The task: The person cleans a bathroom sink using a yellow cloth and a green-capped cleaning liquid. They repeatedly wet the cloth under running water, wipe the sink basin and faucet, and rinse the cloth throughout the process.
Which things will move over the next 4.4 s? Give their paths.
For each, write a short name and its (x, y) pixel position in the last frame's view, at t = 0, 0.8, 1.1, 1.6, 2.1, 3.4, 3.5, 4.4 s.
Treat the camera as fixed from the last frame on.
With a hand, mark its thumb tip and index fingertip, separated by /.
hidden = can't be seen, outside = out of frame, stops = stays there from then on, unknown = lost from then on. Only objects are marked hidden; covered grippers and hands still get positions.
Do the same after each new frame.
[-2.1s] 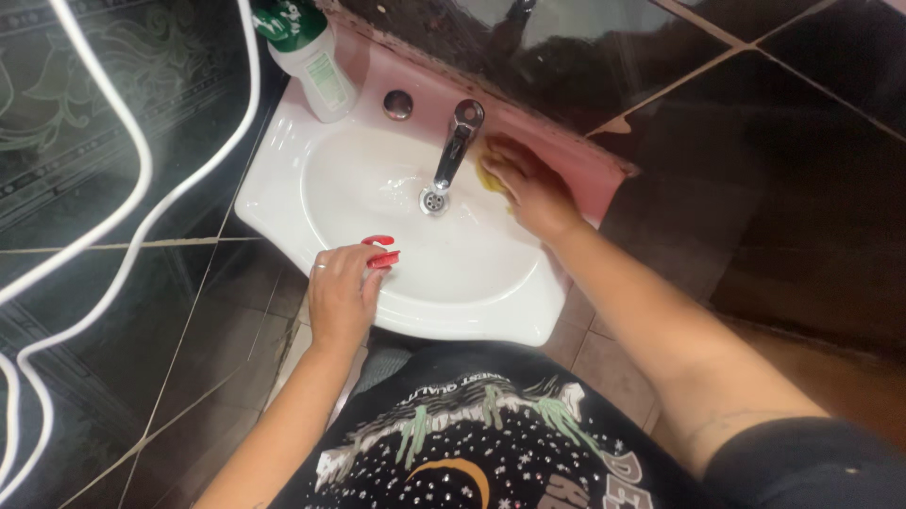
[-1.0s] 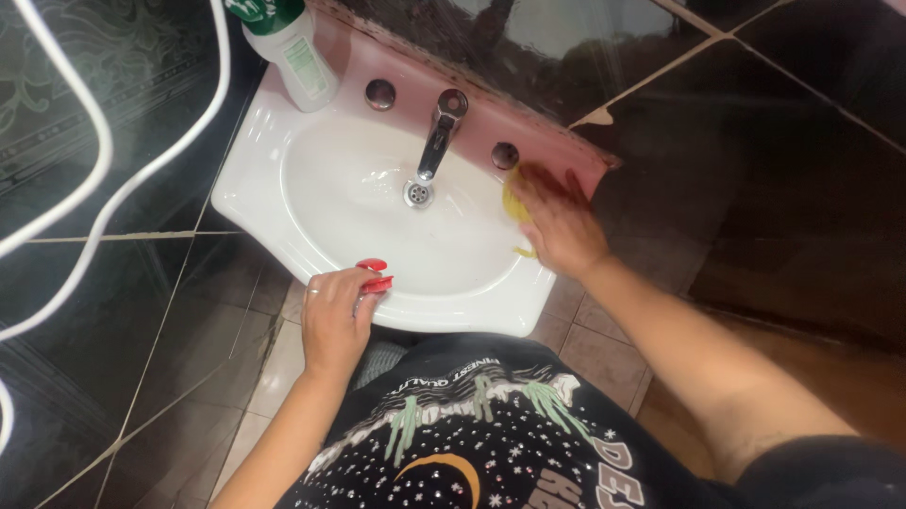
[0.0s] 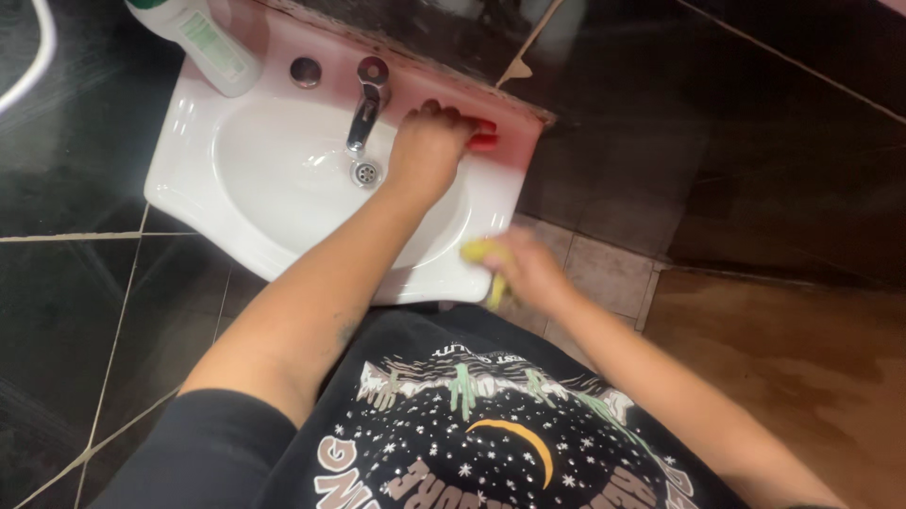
yellow cloth: (486, 263) (441, 273) (423, 282) (281, 249) (424, 168) (400, 211) (399, 218) (405, 198)
red nail brush: (481, 134) (484, 153) (507, 146) stops
left hand: (479, 145)/(482, 131) (469, 155)/(478, 145) (454, 178)/(455, 138) (301, 237)/(282, 204) (367, 89)/(359, 53) (425, 81)/(430, 74) (427, 75)/(427, 71) (399, 167)/(396, 157)
right hand: (489, 257)/(484, 235) (450, 313)/(429, 272) (438, 310)/(404, 281) (304, 264)/(290, 235) (424, 148)/(430, 144) (384, 164)/(389, 157) (382, 162)/(388, 168) (410, 173)/(404, 178)

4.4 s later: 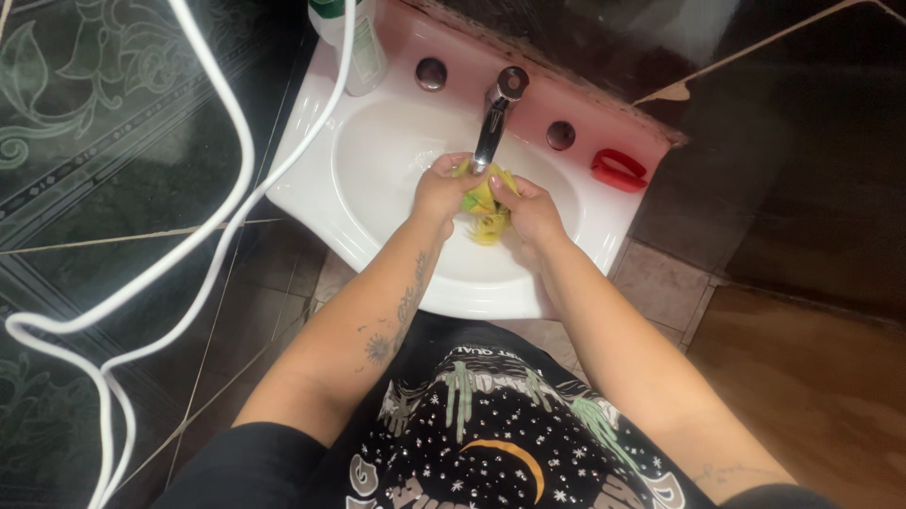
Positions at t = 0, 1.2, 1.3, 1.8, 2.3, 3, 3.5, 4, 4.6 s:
yellow cloth: (484, 202) (489, 196) (469, 195) (480, 189) (508, 160) (439, 140) (512, 223) (455, 237) (408, 192)
left hand: (482, 171)/(477, 161) (433, 208)/(429, 190) (430, 211)/(425, 192) (401, 217)/(393, 193) (408, 250)/(404, 205) (404, 253)/(407, 206) (402, 253)/(405, 203) (399, 250)/(401, 201) (403, 249)/(391, 182)
right hand: (493, 178)/(484, 182) (490, 181)/(505, 182) (480, 175)/(500, 179) (485, 178)/(498, 177) (536, 164)/(537, 154) (437, 160)/(424, 149) (494, 246)/(495, 230) (449, 257)/(440, 239) (407, 215)/(394, 185)

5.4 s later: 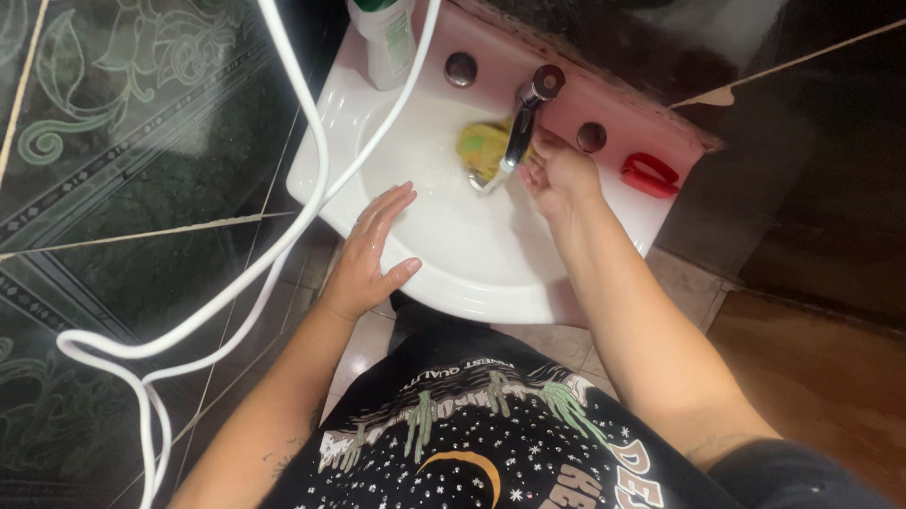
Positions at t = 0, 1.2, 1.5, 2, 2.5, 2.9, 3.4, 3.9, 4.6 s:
yellow cloth: (486, 147) (464, 168) (483, 169) (508, 249) (506, 250) (472, 189) (498, 198) (502, 206) (463, 203)
chrome faucet handle: (548, 81) (548, 81) (548, 81) (548, 81) (548, 81) (548, 81) (532, 54) (521, 95) (521, 95)
left hand: (420, 263)/(410, 196) (424, 262)/(414, 196) (424, 262)/(416, 195) (427, 261)/(421, 199) (423, 262)/(419, 201) (481, 203)/(470, 148) (531, 70)/(529, 63) (465, 143)/(447, 130) (461, 162)/(454, 136)
right hand: (540, 137)/(531, 126) (469, 194)/(472, 163) (490, 199)/(485, 187) (523, 276)/(504, 261) (518, 280)/(497, 262) (481, 184)/(483, 173) (515, 177)/(503, 178) (522, 193)/(499, 189) (440, 243)/(436, 224)

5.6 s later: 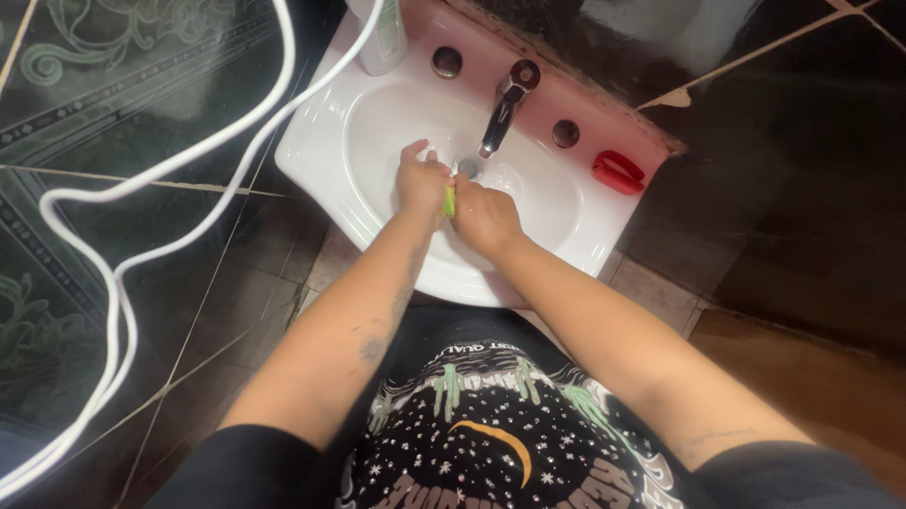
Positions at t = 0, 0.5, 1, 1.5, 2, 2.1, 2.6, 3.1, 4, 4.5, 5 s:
yellow cloth: (450, 201) (498, 224) (472, 190) (513, 192) (499, 211) (506, 224) (603, 278) (572, 195) (610, 155) (564, 246) (394, 235)
red nail brush: (619, 173) (619, 173) (619, 173) (619, 173) (619, 173) (619, 173) (619, 173) (585, 143) (440, 203) (599, 155) (653, 181)
left hand: (438, 162)/(428, 147) (431, 215)/(431, 206) (425, 194)/(416, 179) (428, 187)/(435, 152) (465, 201)/(492, 200) (495, 220)/(517, 218) (534, 201)/(526, 172) (543, 167)/(547, 146) (431, 234)/(418, 215) (576, 172)/(592, 154) (625, 186)/(645, 170)
right hand: (454, 207)/(462, 192) (499, 205)/(498, 195) (520, 169)/(534, 157) (513, 130)/(516, 125) (577, 178)/(563, 164) (587, 203)/(541, 190) (613, 269)/(607, 245) (514, 224)/(569, 180) (560, 208)/(584, 140) (538, 317)/(539, 251) (391, 288)/(373, 253)

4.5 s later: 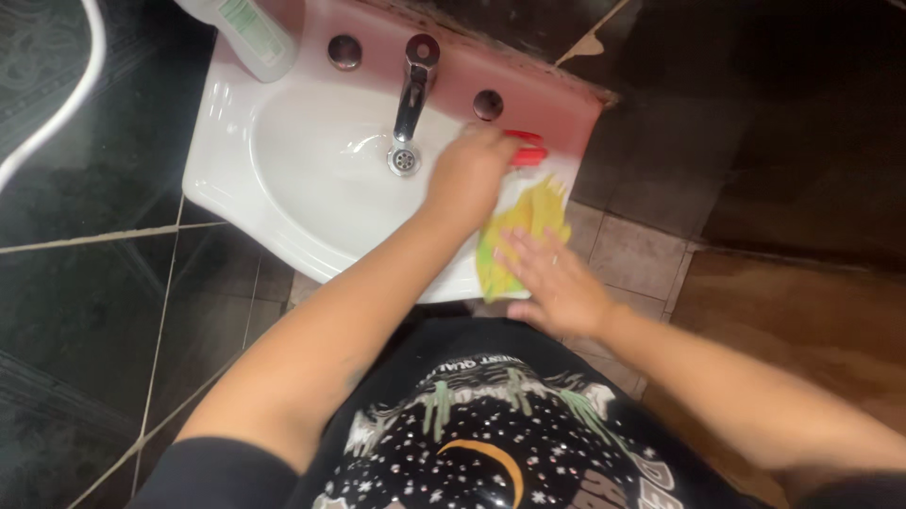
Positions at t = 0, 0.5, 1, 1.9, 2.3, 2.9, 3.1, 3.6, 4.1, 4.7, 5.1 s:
yellow cloth: (522, 238) (351, 257) (413, 274) (267, 82) (331, 52) (362, 82) (357, 86) (338, 169) (403, 144) (383, 159) (471, 145)
red nail brush: (525, 148) (596, 159) (531, 164) stops
white cleaner bottle with green cap: (249, 30) (249, 30) (249, 30) (93, 51) (130, 92) (147, 123) (157, 146) (173, 196) (196, 236) (200, 236) (188, 250)
left hand: (516, 164)/(528, 142) (574, 166)/(591, 146) (313, 100)/(251, 64) (148, 59)/(67, 39) (172, 97)/(105, 87) (188, 130)/(124, 119) (196, 152)/(137, 142) (207, 196)/(157, 181) (228, 245)/(186, 224) (231, 241)/(188, 224) (222, 250)/(182, 233)
right hand: (509, 313)/(498, 248) (357, 310)/(334, 278) (419, 327)/(372, 287) (264, 168)/(255, 64) (350, 120)/(320, 33) (400, 107)/(387, 103) (383, 103)/(372, 85) (375, 194)/(373, 164) (444, 105)/(438, 97) (386, 175)/(387, 149) (460, 129)/(465, 108)

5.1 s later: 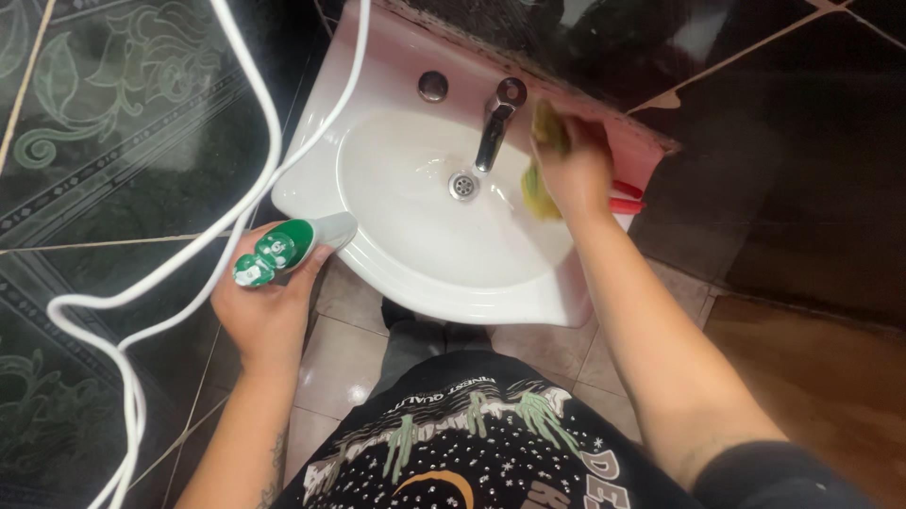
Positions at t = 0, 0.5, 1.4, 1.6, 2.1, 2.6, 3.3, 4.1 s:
yellow cloth: (542, 163) (520, 172) (551, 125) (515, 144) (428, 146) (342, 231) (587, 266) (425, 184)
white cleaner bottle with green cap: (297, 245) (292, 243) (296, 250) (302, 259) (299, 278) (283, 299) (347, 308) (323, 369)
left hand: (328, 247)/(295, 228) (320, 245)/(284, 231) (327, 256)/(287, 237) (330, 263)/(290, 241) (330, 283)/(294, 260) (314, 305)/(275, 284) (374, 312)/(347, 291) (354, 366)/(316, 350)
right hand: (534, 147)/(541, 127) (523, 143)/(526, 123) (559, 105)/(566, 82) (519, 142)/(523, 142) (431, 130)/(428, 118) (358, 252)/(334, 212) (599, 287)/(572, 258) (440, 213)/(413, 176)

